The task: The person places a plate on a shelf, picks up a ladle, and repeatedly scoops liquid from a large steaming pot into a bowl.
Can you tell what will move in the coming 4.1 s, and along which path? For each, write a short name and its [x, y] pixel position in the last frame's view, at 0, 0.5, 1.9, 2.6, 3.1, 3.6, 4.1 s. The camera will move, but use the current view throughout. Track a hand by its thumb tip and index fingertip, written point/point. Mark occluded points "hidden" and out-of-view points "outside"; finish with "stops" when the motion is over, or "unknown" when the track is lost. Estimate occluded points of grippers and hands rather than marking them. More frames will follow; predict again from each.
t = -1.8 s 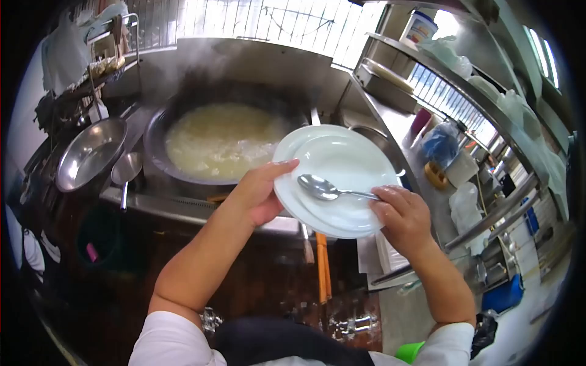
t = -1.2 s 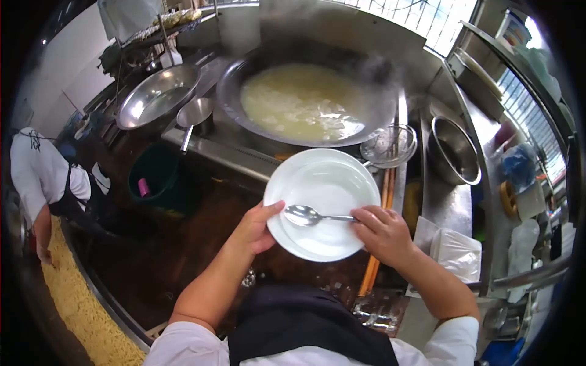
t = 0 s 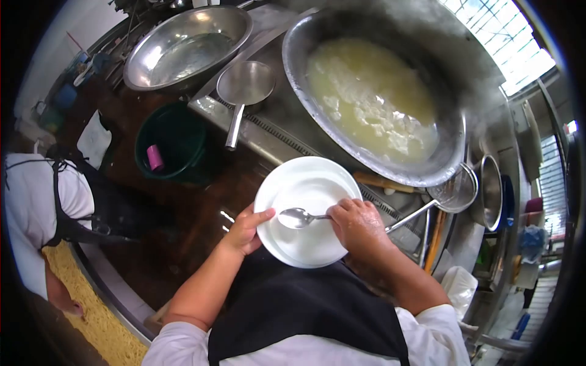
large white plate: hidden [300, 176] [302, 155] [241, 97] [243, 112] [409, 136] [520, 277]
stack of two white plates: [308, 212] [300, 182] [318, 175] [367, 191] [374, 210] [402, 285] [402, 365]
metal spoon: [311, 218] [349, 164] [381, 155] [426, 200] [431, 222] [440, 314] outside
left hand: [273, 209]/[279, 196] [266, 167]/[276, 159] [268, 136]/[280, 140] [207, 97]/[217, 97] [212, 101]/[218, 102] [390, 90]/[385, 84] [525, 250]/[523, 246]
right hand: [336, 219]/[336, 214] [340, 179]/[355, 178] [356, 175]/[355, 172] [403, 203]/[400, 199] [404, 226]/[402, 220] [419, 310]/[416, 305] outside

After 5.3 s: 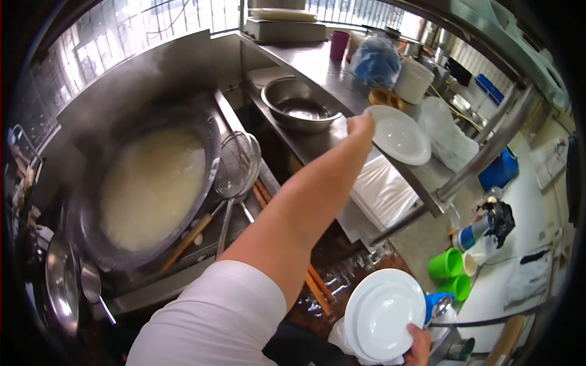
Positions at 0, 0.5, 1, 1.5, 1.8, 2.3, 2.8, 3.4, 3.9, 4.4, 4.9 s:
large white plate: [397, 135] [391, 135] [391, 135] [391, 135] [391, 135] [391, 135] [391, 135] [391, 135] [391, 135] [399, 132] [463, 172]
stack of two white plates: [385, 315] [344, 291] [132, 300] [102, 308] [98, 290] [110, 276] [103, 280] stops
metal spoon: [434, 317] [413, 267] [157, 255] [111, 284] [109, 277] [121, 263] [110, 273] [109, 277] stops
steel saucepan-shaped ladle: [91, 284] [91, 284] [91, 284] [53, 295] [62, 318] [66, 318] [69, 310] [74, 263] [139, 229] [263, 116] [331, 65]
left hand: [370, 108]/[365, 116] [140, 201]/[126, 182] [106, 303]/[111, 303] [74, 331]/[73, 324] [85, 351]/[85, 345] [89, 354]/[88, 347] [89, 348]/[89, 341] [99, 313]/[97, 304] [139, 313]/[146, 297] [238, 209]/[249, 190] [341, 77]/[335, 80]
right hand: [409, 326]/[407, 324] [377, 294]/[378, 283] [145, 287]/[155, 277] [108, 303]/[114, 305] [104, 289]/[108, 292] [116, 275]/[122, 278] [109, 277]/[112, 267] [86, 301]/[91, 302] [336, 204]/[350, 181] [393, 148]/[390, 147] [486, 221]/[506, 216]

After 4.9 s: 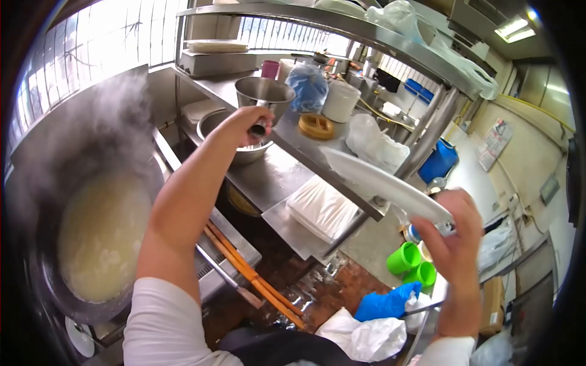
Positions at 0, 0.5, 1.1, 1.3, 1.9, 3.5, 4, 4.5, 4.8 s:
large white plate: [386, 186] [508, 253] [503, 65] [482, 57] [450, 54] hidden hidden hidden hidden
steel saucepan-shaped ladle: [264, 101] [288, 105] [281, 104] stops
translucent white plastic bag: [430, 44] [430, 44] [422, 34] [413, 26] [445, 31] hidden hidden hidden hidden
left hand: [273, 112]/[267, 116] [284, 97]/[279, 120] [408, 26]/[410, 26] [421, 9]/outside [486, 30]/[476, 25] unknown
right hand: [417, 218]/[433, 210] [524, 294]/[537, 282] [524, 82]/[525, 71] [499, 75]/[499, 58] [458, 67]/[450, 60] unknown

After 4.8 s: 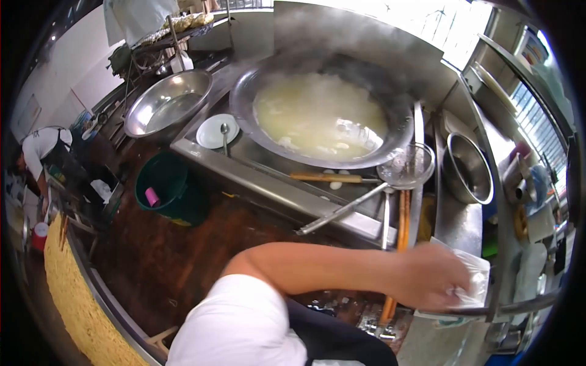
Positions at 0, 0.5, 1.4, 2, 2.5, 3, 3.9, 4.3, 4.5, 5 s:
steel saucepan-shaped ladle: [515, 183] [515, 183] [515, 183] [515, 183] [515, 183] [515, 183] [515, 183] [520, 163] [512, 135] [342, 127]
left hand: [451, 303]/[461, 287] [197, 141]/[200, 142] [257, 207]/[260, 202] [359, 231]/[361, 231] unknown

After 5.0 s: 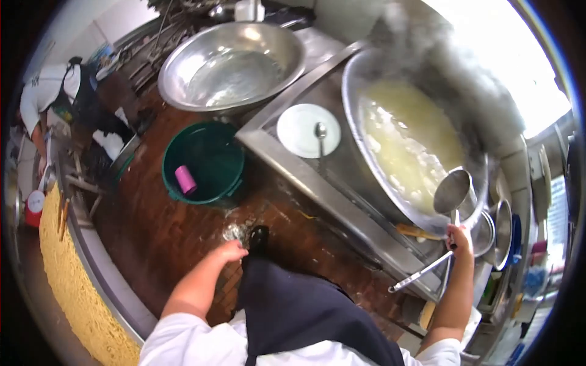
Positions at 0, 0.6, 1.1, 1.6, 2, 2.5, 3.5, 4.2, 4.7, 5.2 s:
steel saucepan-shaped ladle: [455, 195] [401, 153] [383, 124] [381, 121] [378, 112] [375, 94] [418, 166] [386, 128] [381, 121] [379, 116]
left hand: [248, 252]/[242, 251] [253, 215]/[251, 217] [220, 221]/[219, 226] [223, 230]/[222, 234] [220, 229]/[219, 232] [219, 227]/[218, 230] [225, 227]/[224, 230] [220, 227]/[219, 229] stops
right hand: [448, 225]/[451, 229] [405, 188]/[402, 186] [382, 168]/[383, 165] [373, 169]/[377, 167] [366, 161]/[374, 156] [371, 148]/[383, 137] [420, 199]/[422, 202] [396, 173]/[397, 174] [381, 165]/[383, 165] [375, 163]/[378, 160]

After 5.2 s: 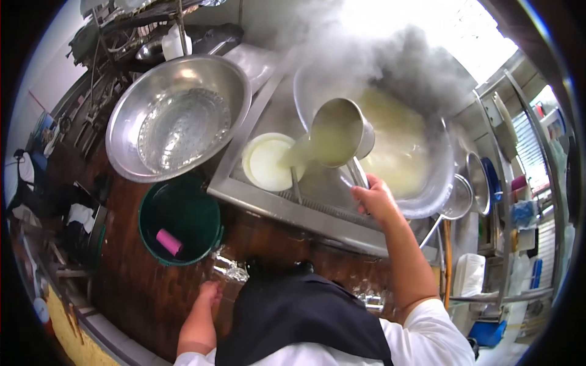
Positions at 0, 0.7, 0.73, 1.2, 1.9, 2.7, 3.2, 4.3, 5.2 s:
steel saucepan-shaped ladle: [342, 134] [340, 139] [340, 140] [360, 142] [378, 166] [346, 139] [341, 134] [421, 163] [369, 157]
right hand: [354, 189]/[355, 182] [363, 199]/[366, 184] [364, 201]/[367, 185] [383, 206]/[388, 188] [392, 196]/[395, 196] [367, 190]/[367, 190] [361, 187]/[362, 178] [424, 196]/[428, 190] [385, 202]/[383, 198]

